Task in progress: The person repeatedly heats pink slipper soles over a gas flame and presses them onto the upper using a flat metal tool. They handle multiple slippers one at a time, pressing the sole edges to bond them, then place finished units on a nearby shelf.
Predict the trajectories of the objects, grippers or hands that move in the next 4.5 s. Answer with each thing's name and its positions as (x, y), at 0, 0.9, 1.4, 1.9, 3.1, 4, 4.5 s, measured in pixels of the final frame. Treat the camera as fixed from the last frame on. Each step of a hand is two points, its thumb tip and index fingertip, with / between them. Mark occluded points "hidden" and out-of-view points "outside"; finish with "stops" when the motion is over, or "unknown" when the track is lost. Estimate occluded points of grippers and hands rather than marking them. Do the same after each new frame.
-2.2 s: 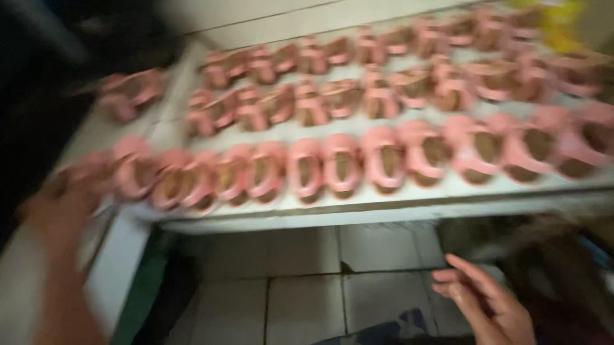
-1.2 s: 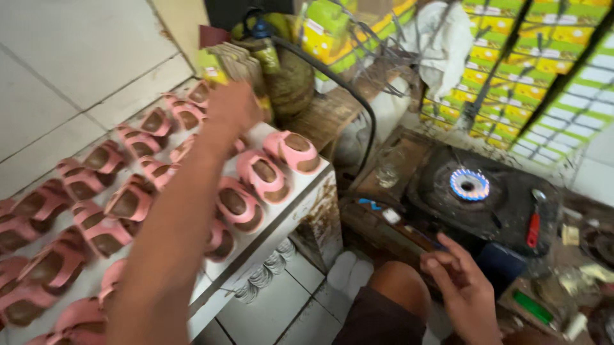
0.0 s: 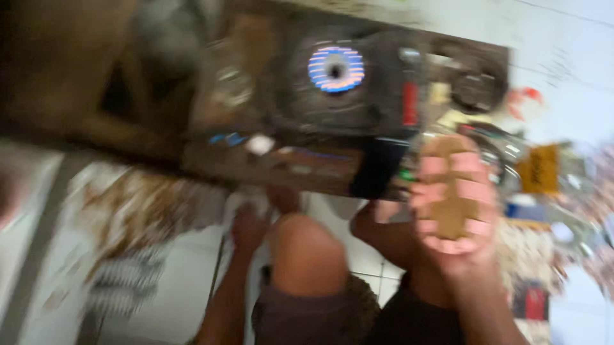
pink sandal upper on a brown last: (452, 196) (486, 206) (477, 201) (449, 198) (408, 99) (304, 28) outside
white sandal sole: hidden (224, 192) (340, 38) (301, 71) (324, 74) (371, 201) (327, 165)
left hand: (263, 216)/(254, 220) (217, 205)/(229, 187) (348, 55)/(318, 8) (310, 71)/(298, 56) (330, 92)/(276, 34) (369, 181)/(366, 169) (314, 173)/(325, 153)
right hand: (474, 162)/(431, 163) (499, 175)/(445, 167) (486, 166)/(445, 151) (464, 165)/(418, 151) (413, 80)/(400, 83) (306, 44)/(320, 26) outside

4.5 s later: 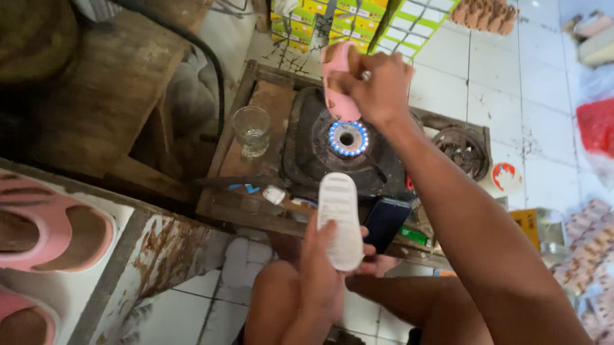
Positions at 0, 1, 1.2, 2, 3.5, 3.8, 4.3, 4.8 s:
pink sandal upper on a brown last: (341, 81) (442, 224) (426, 207) (367, 148) outside outside outside outside
white sandal sole: (341, 221) (353, 98) (356, 129) (333, 225) outside outside outside outside
left hand: (330, 228)/(338, 210) (346, 129)/(343, 91) (354, 146)/(334, 99) (307, 205)/(318, 190) outside/(366, 335) outside outside outside
right hand: (330, 80)/(353, 80) (469, 203)/(437, 199) (450, 190)/(428, 185) (369, 126)/(371, 133) outside outside outside outside

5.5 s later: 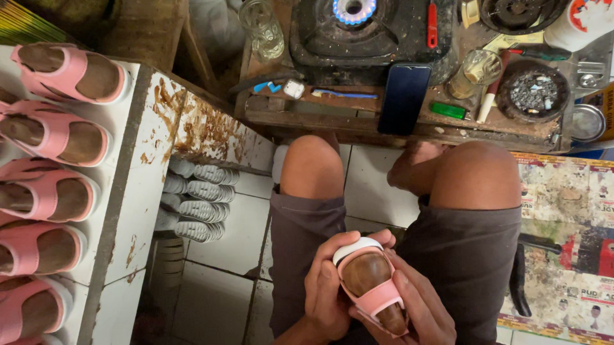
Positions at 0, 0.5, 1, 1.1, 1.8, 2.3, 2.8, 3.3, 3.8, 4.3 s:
pink sandal upper on a brown last: (372, 287) (381, 286) (384, 287) (388, 293) (445, 317) outside (396, 342) outside (364, 180) (409, 158)
white sandal sole: (355, 250) (360, 252) (359, 257) (366, 264) (428, 283) (394, 300) (386, 300) (391, 316) (390, 213) (403, 176)
left hand: (323, 263)/(353, 235) (332, 266)/(362, 239) (334, 274)/(360, 242) (343, 285)/(366, 249) (391, 337)/(414, 279) (372, 302)/(404, 296) (361, 308)/(385, 309) outside/(390, 320) (400, 236)/(379, 165) (427, 181)/(415, 135)
right hand: (347, 308)/(398, 272) (359, 306)/(409, 262) (365, 307)/(397, 255) (364, 305)/(384, 249) outside/(486, 302) outside/(432, 307) outside/(416, 305) outside/(424, 293) (381, 269)/(418, 218) (431, 191)/(429, 161)

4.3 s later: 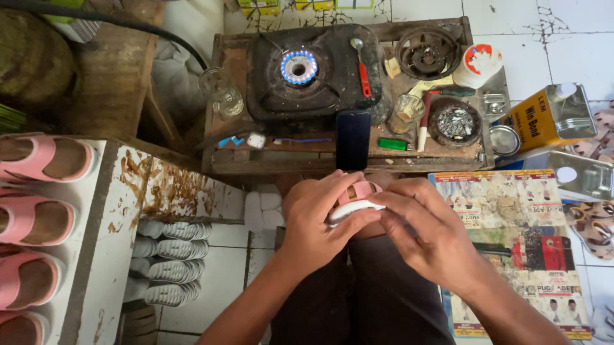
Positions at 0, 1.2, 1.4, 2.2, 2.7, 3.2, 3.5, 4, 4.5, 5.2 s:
pink sandal upper on a brown last: (357, 194) (350, 319) (352, 320) (377, 320) (358, 281) (356, 273) (361, 272) (357, 279) (360, 276) (377, 304)
white sandal sole: (355, 210) (360, 286) (365, 292) (389, 287) (380, 271) (380, 264) (382, 262) (381, 273) (377, 257) (390, 286)
black metal cobbler's hammer: (485, 251) (485, 251) (485, 251) (467, 263) (441, 247) (449, 275) (458, 279) (461, 299) (479, 337) (461, 246)
left hand: (375, 211)/(357, 175) (339, 316)/(347, 267) (352, 323)/(352, 272) (390, 321)/(366, 261) (351, 274)/(364, 247) (344, 257)/(370, 245) (347, 259)/(367, 236) (338, 255)/(358, 232) (316, 245)/(334, 227) (395, 328)/(384, 297)
right hand: (381, 219)/(373, 194) (383, 315)/(373, 275) (382, 306)/(374, 271) (462, 275)/(464, 254) (408, 279)/(392, 261) (414, 304)/(398, 285) (432, 317)/(416, 292) (436, 337)/(406, 321) (447, 332)/(428, 301) (444, 278)/(414, 278)

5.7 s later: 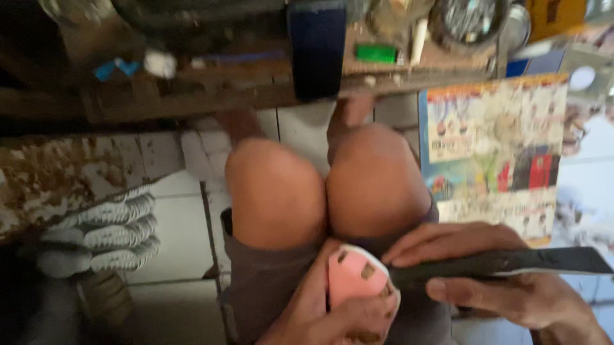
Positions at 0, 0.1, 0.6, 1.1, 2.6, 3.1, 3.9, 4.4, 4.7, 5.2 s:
pink sandal upper on a brown last: (359, 287) (358, 295) (356, 293) (355, 297) (345, 282) (350, 279) (364, 292) (381, 297) (360, 311) (295, 265)
white sandal sole: (378, 265) (386, 278) (386, 270) (387, 281) (368, 248) (364, 250) (369, 263) (381, 271) (363, 267) (344, 225)
black metal cobbler's hammer: (494, 265) (487, 266) outside (482, 341) (489, 290) (485, 269) (498, 260) (510, 236) (524, 218) (509, 342)
left hand: (376, 308)/(373, 260) (373, 305)/(370, 266) (351, 267)/(359, 240) (334, 259)/(357, 245) (354, 286)/(348, 243) (370, 303)/(360, 266) (388, 316)/(368, 273) (399, 316)/(377, 263) (385, 316)/(349, 267) (299, 275)/(218, 195)
right hand: (433, 291)/(403, 266) (440, 301)/(405, 277) (423, 330)/(404, 298) outside/(408, 311) (422, 298)/(400, 269) (431, 288)/(405, 262) (444, 285)/(411, 259) (430, 291)/(399, 276) (484, 250)/(437, 241) outside/(433, 261)

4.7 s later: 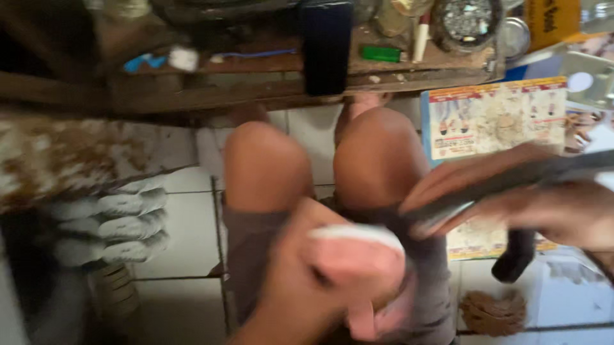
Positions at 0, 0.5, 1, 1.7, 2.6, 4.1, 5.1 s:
pink sandal upper on a brown last: (360, 273) (300, 203) (305, 251) (369, 305) (334, 245) (341, 238) (425, 262)
white sandal sole: (363, 233) (344, 167) (361, 211) (408, 283) (363, 220) (362, 211) (417, 224)
black metal cobbler's hammer: (513, 187) (519, 319) outside (566, 318) (469, 251) (473, 239) (530, 238)
left hand: (383, 276)/(350, 235) (304, 197)/(237, 141) (375, 279)/(307, 203) (320, 313)/(342, 187) (333, 247)/(340, 192) (366, 269)/(364, 203) (477, 333)/(415, 189)
right hand: (477, 218)/(434, 214) (484, 291)/(427, 220) outside/(472, 299) (497, 309)/(449, 271) (410, 271)/(385, 249) (415, 258)/(394, 228) (418, 314)/(463, 260)

